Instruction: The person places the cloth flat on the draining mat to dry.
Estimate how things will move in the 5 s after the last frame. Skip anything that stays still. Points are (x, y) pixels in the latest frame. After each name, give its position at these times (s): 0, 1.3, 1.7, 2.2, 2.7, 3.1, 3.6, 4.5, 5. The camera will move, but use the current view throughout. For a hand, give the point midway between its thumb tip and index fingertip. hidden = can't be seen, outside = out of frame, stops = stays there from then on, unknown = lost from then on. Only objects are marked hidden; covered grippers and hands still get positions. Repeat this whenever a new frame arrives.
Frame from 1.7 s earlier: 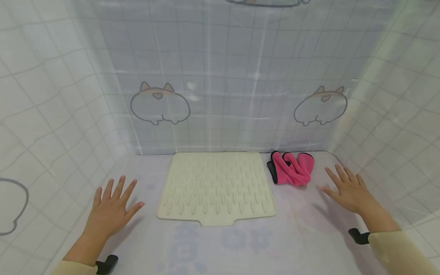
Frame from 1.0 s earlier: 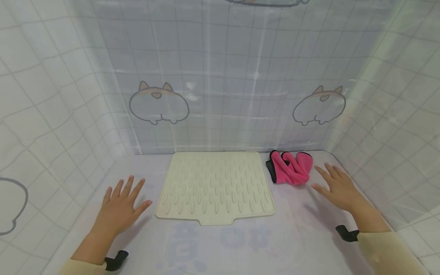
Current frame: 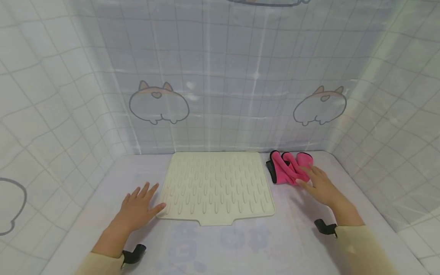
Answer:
pink cloth with black trim: (290, 168) (290, 168) (290, 168) (290, 168) (292, 170) (289, 167) (288, 159) (277, 149) (263, 150)
left hand: (154, 196) (159, 204) (159, 205) unknown
right hand: (295, 175) (290, 180) (291, 182) (294, 181) (295, 177) (297, 171) (296, 162) (285, 151) (270, 151)

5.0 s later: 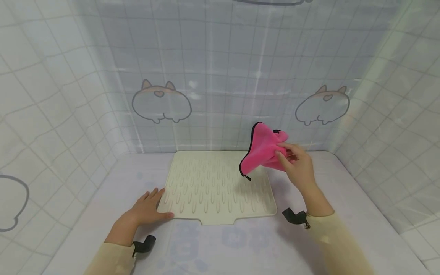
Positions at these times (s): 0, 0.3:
pink cloth with black trim: (265, 150) (253, 153)
right hand: (272, 151) (260, 153)

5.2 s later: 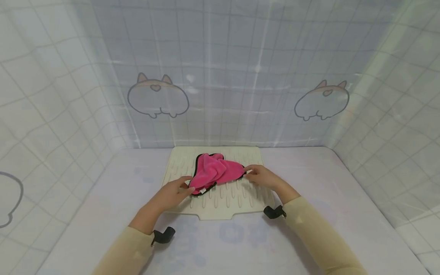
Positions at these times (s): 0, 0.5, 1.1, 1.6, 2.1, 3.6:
pink cloth with black trim: (214, 172) (215, 171) (212, 167) (212, 166) (212, 181) (213, 181)
left hand: (187, 185) (188, 183) (184, 169) (180, 168) (173, 180) (177, 179)
right hand: (238, 175) (233, 173) (236, 155) (244, 152) (241, 195) (231, 176)

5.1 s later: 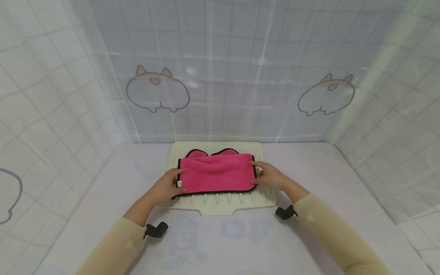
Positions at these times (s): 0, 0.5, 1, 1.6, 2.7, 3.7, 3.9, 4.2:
left hand: (178, 180) (176, 182) (176, 186) (176, 191) (175, 166) (173, 179) (174, 179) (175, 170)
right hand: (244, 173) (248, 177) (251, 184) (250, 188) (246, 165) (251, 176) (250, 177) (249, 168)

